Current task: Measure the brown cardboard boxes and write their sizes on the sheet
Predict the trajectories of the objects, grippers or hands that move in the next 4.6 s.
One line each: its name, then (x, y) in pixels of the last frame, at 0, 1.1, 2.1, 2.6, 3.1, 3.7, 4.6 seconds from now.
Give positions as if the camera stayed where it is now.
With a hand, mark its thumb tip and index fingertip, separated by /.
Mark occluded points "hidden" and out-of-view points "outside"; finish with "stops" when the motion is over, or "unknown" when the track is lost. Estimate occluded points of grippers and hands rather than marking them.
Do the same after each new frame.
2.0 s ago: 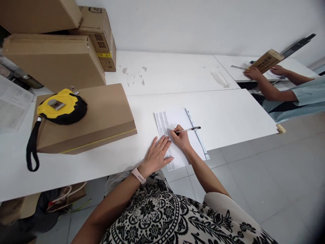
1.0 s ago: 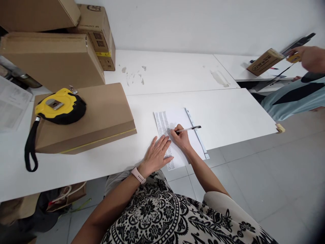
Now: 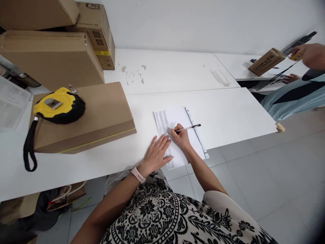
black and clear pen: (185, 128) (186, 128) (187, 127) (187, 127) (188, 127) (177, 133) (160, 130)
yellow and black tape measure: (59, 106) (59, 106) (59, 106) (59, 106) (59, 106) (59, 106) (97, 153)
right hand: (171, 130)/(176, 133) (171, 130)/(177, 133) (173, 130)/(178, 133) (173, 130)/(177, 133) (174, 128)/(178, 132) (177, 127)/(172, 122) (112, 148)/(125, 154)

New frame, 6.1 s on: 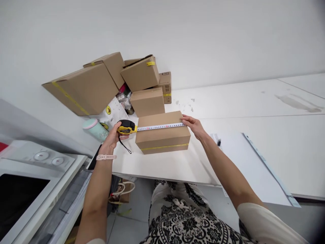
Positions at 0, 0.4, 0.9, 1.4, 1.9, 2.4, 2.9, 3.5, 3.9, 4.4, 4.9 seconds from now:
yellow and black tape measure: (127, 127) (125, 128) (125, 128) (124, 130) (126, 145) (184, 167) (188, 172) (143, 165) (127, 154) (148, 163) (171, 161)
brown cardboard box with yellow tape: (162, 133) (162, 133) (162, 133) (162, 133) (162, 133) (162, 133) (162, 133) (162, 133) (160, 135) (163, 125) (163, 125)
left hand: (122, 122)/(126, 125) (120, 122)/(124, 125) (119, 122)/(124, 127) (119, 124)/(123, 128) (121, 149)/(124, 144) (186, 169)/(192, 170) (190, 173)/(195, 169) (151, 175)/(143, 154) (127, 157)/(128, 145) (147, 168)/(151, 147) (173, 157)/(179, 159)
right hand: (182, 121)/(181, 119) (181, 122)/(181, 120) (181, 121)/(181, 120) (181, 121)/(181, 120) (191, 105)/(190, 109) (172, 107)/(174, 110) (170, 111)/(175, 114) (197, 114)/(191, 118) (189, 139)/(186, 131) (184, 122)/(188, 114) (187, 102)/(182, 102)

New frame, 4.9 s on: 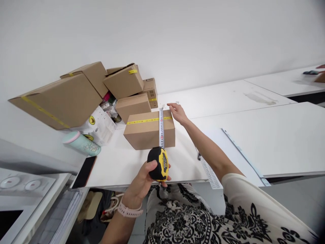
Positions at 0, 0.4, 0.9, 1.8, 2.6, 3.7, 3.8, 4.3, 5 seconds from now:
black and clear pen: (200, 153) (200, 153) (200, 153) (200, 153) (203, 147) (227, 152) (231, 148) stops
yellow and black tape measure: (158, 164) (163, 171) (163, 171) (167, 178) (140, 116) (137, 118) stops
left hand: (157, 160)/(165, 161) (161, 166)/(171, 167) (161, 167)/(171, 167) (177, 195)/(166, 160) (151, 122)/(140, 106) (222, 179)/(212, 159) stops
right hand: (170, 106)/(166, 106) (161, 111)/(162, 113) (160, 112)/(162, 113) (169, 103)/(168, 106) (201, 147)/(200, 144) (209, 145)/(213, 147) (209, 145)/(215, 149) (210, 147)/(218, 152) (210, 147)/(218, 152)

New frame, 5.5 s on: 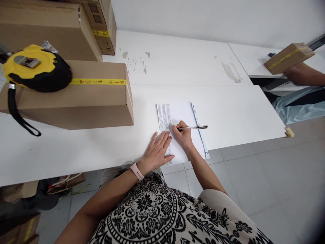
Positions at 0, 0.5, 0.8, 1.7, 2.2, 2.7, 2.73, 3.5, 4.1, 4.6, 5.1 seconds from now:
black and clear pen: (190, 128) (190, 127) (191, 128) (191, 128) (191, 127) (191, 127) (191, 127) (192, 130) (171, 130) stops
yellow and black tape measure: (38, 68) (38, 68) (38, 68) (38, 68) (38, 68) (38, 68) (38, 68) (38, 68) (48, 73) outside outside
brown cardboard box with yellow tape: (73, 95) (73, 95) (73, 95) (73, 95) (73, 95) (73, 95) (73, 95) (73, 95) (73, 95) (73, 95) (96, 127)
right hand: (172, 126)/(179, 131) (173, 125)/(179, 131) (173, 125)/(180, 131) (174, 125)/(180, 131) (175, 125)/(180, 130) (175, 125)/(180, 131) (175, 125)/(180, 131) (177, 122)/(180, 124) (178, 121)/(175, 116) (140, 129)/(141, 114) (131, 123)/(139, 106)

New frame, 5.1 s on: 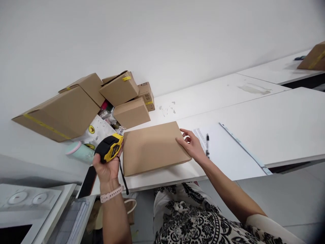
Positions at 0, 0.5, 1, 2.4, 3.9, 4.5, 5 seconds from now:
yellow and black tape measure: (109, 148) (156, 138) (163, 135) (105, 148) (169, 214) (155, 219) (156, 196)
left hand: (100, 150)/(107, 144) (155, 134)/(155, 132) (166, 127)/(166, 131) (101, 142)/(104, 143) (153, 215)/(171, 195) (142, 211)/(157, 185) (147, 191)/(163, 177)
right hand: (177, 138)/(179, 129) (176, 139)/(178, 126) (175, 139)/(171, 129) (169, 135)/(165, 134) (162, 125)/(158, 125) (160, 131)/(156, 131) (158, 131)/(156, 131)

